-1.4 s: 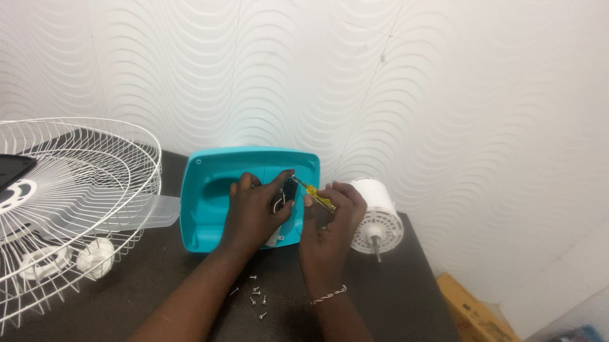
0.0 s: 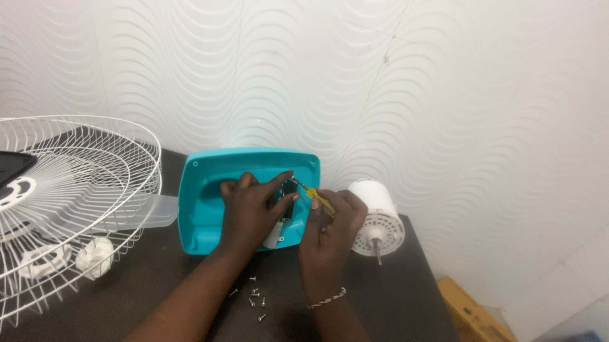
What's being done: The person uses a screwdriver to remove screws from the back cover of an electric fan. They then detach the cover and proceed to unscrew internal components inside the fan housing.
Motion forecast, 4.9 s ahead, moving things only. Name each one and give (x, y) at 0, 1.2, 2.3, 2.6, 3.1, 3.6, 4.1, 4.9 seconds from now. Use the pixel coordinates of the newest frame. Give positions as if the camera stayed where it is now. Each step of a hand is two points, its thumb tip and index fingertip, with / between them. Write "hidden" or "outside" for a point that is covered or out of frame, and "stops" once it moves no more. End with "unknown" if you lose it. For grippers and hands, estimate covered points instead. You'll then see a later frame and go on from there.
yellow-handled screwdriver: (315, 196) (311, 228) stops
left hand: (297, 200)/(290, 175) (291, 187)/(290, 176) (296, 183)/(283, 184) (294, 180)/(281, 184) (296, 183)/(291, 178) (300, 182)/(284, 181) (305, 188)/(289, 179) (298, 183)/(287, 181)

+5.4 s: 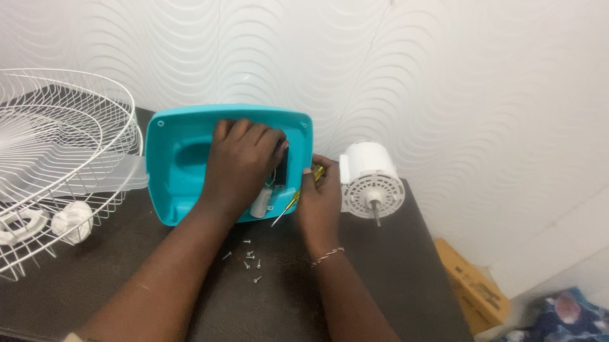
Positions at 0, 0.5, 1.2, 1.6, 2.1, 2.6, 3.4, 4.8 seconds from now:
yellow-handled screwdriver: (297, 196) (296, 197) (320, 175) (315, 170) (304, 163) (302, 161) hidden hidden
left hand: (284, 145)/(278, 140) (287, 148)/(274, 144) (285, 146)/(271, 147) (282, 151)/(276, 149) (273, 146)/(274, 145) (269, 149)/(274, 133) (270, 154)/(275, 145) (270, 159)/(273, 148)
right hand: (307, 169)/(310, 163) (307, 168)/(311, 160) (316, 168)/(321, 153) (300, 152)/(305, 143) (281, 146)/(287, 143) (281, 150)/(288, 147) (282, 150)/(290, 147) (284, 152)/(289, 142)

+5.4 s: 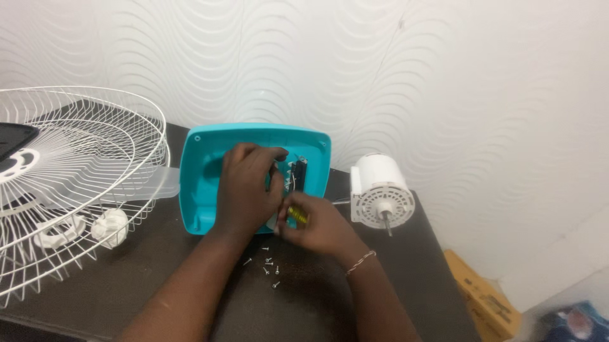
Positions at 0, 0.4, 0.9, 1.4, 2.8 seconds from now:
yellow-handled screwdriver: (306, 217) (304, 224) (319, 195) stops
small silver screw: (282, 214) (273, 248) (267, 251) stops
right hand: (277, 233)/(283, 219) (279, 240)/(279, 234) (299, 188)/(315, 178) (294, 187)/(303, 184) (300, 189)/(309, 179)

